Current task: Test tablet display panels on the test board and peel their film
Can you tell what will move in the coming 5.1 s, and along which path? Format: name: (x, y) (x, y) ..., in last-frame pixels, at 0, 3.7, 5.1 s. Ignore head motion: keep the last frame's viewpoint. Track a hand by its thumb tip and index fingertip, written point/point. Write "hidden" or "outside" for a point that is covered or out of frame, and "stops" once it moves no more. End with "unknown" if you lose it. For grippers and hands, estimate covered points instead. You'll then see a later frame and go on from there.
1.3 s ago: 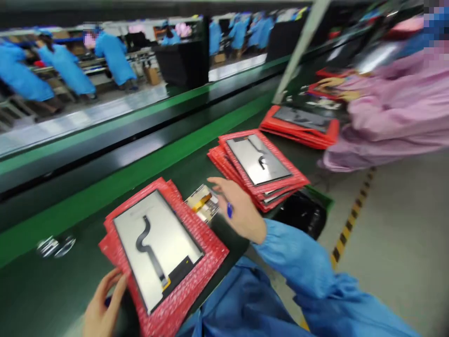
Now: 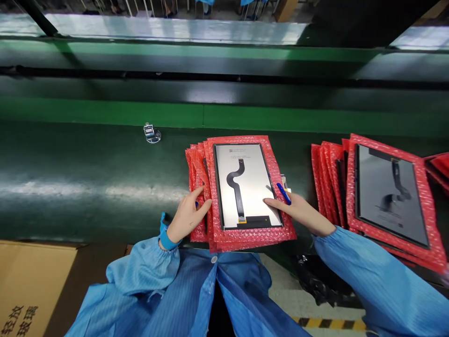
tablet display panel with black flex cable: (247, 185) (219, 185) (219, 185)
blue pen: (283, 194) (364, 238) (255, 228)
red bubble-wrap sleeve: (249, 191) (220, 185) (220, 185)
left hand: (210, 198)/(205, 189) (208, 173)/(206, 158) (194, 188)/(190, 196)
right hand: (264, 198)/(267, 199) (343, 207)/(291, 218) (241, 213)/(247, 214)

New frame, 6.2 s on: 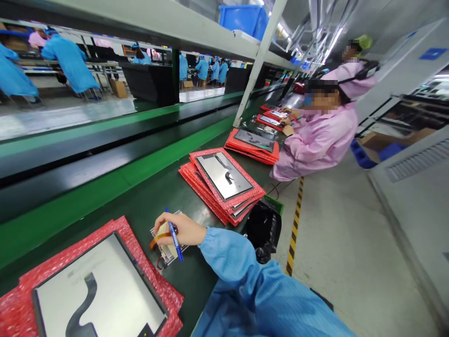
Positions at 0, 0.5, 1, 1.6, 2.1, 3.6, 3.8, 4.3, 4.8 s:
blue pen: (174, 236) (146, 243) (149, 239) (149, 236) (136, 266) (139, 273) (140, 273) (138, 273) (139, 277)
small test board with orange ribbon cable: (168, 243) (175, 239) (171, 240) (158, 251) (157, 245) (164, 240) stops
right hand: (156, 246)/(155, 231) (125, 270)/(121, 251) (117, 246)/(123, 239) (117, 243)/(125, 240) (102, 280)/(111, 275) (101, 291)/(116, 286) (103, 292)/(117, 285) (103, 295)/(118, 288) (110, 279)/(111, 278)

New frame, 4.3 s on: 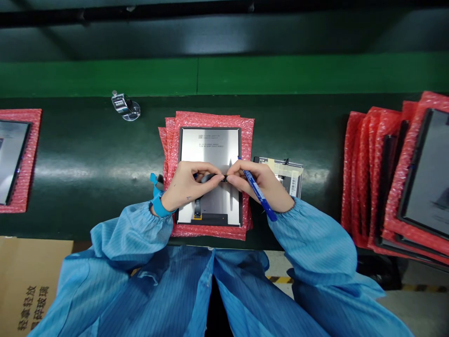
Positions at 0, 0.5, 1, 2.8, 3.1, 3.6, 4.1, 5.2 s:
tablet display panel with black flex cable: (210, 177) (210, 177) (210, 176) (192, 152) (202, 155) (213, 160) (218, 162) (224, 168)
blue pen: (257, 191) (254, 193) (250, 236) (301, 184) (324, 183) (289, 172) (296, 171) hidden
small test board with orange ribbon cable: (281, 179) (281, 179) (281, 179) (280, 181) (296, 184) stops
left hand: (222, 175)/(222, 179) (214, 166)/(215, 168) (195, 159)/(175, 165) (153, 132)/(164, 134) (162, 127)/(187, 133) (172, 137)/(196, 136) (174, 144)/(188, 142) (176, 163)/(192, 167)
right hand: (224, 179)/(230, 182) (232, 172)/(229, 170) (230, 208)/(222, 200) (291, 165)/(285, 163) (314, 150)/(305, 143) (257, 145)/(247, 133) (269, 143)/(260, 141) (291, 213)/(274, 213)

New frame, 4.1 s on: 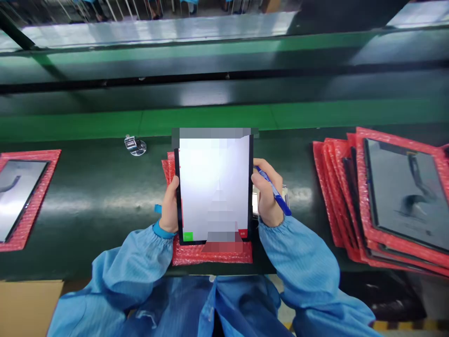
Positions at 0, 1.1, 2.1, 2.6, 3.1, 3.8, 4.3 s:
tablet display panel with black flex cable: (214, 187) (218, 192) (222, 207) (223, 206) (228, 205) stops
blue pen: (274, 191) (335, 217) (281, 167) (266, 154) (263, 137) stops
clear protective film: hidden (213, 182) (188, 179) (178, 177) (175, 161) (176, 151) (175, 152)
left hand: (177, 174)/(188, 171) (179, 189)/(192, 192) (197, 194)/(197, 200) (190, 181)/(191, 178) (191, 177)/(200, 169) (191, 177)/(203, 171) (191, 178)/(205, 173)
right hand: (250, 171)/(244, 169) (264, 218)/(253, 219) unknown

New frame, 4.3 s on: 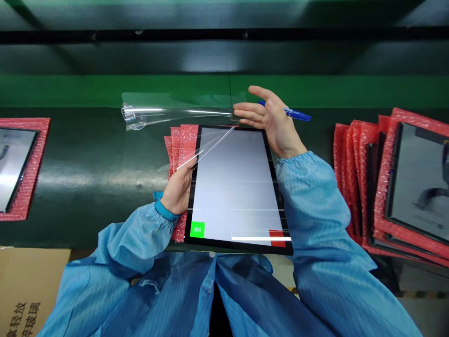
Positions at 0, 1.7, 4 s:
tablet display panel with black flex cable: (235, 187) (232, 214) hidden
blue pen: (288, 111) (311, 107) (299, 211)
clear protective film: (180, 126) (216, 124) (227, 168)
left hand: (197, 157)/(212, 152) (205, 167)/(212, 159) unknown
right hand: (263, 96)/(249, 89) (286, 86)/(267, 88) (262, 187)/(261, 182)

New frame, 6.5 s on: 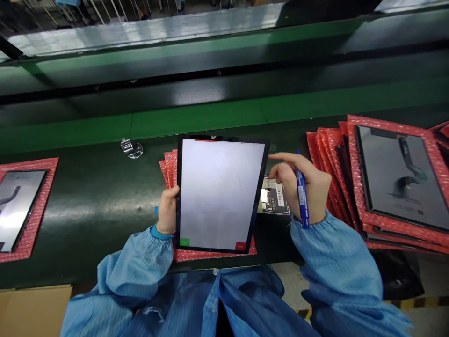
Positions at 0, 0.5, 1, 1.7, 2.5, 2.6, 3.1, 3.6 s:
tablet display panel with black flex cable: (220, 195) (211, 193) (208, 191) (209, 220) (205, 213) (204, 199) (203, 191) (203, 191)
blue pen: (302, 190) (296, 187) (285, 194) (260, 185) (293, 167) (302, 166) (251, 205) (245, 211)
small test board with orange ribbon cable: (274, 197) (274, 197) (264, 195) (267, 196) (273, 198) stops
red bubble-wrap sleeve: (213, 206) (213, 206) (213, 206) (213, 206) (211, 194) (208, 192) stops
left hand: (177, 184)/(184, 192) (173, 182)/(180, 188) (174, 183)/(174, 186) unknown
right hand: (276, 164)/(267, 159) (278, 167)/(273, 166) (273, 179)/(269, 178) (238, 188)/(231, 188) (258, 159)/(256, 141) (263, 161)/(265, 147) (228, 195)/(240, 195) (223, 197)/(233, 199)

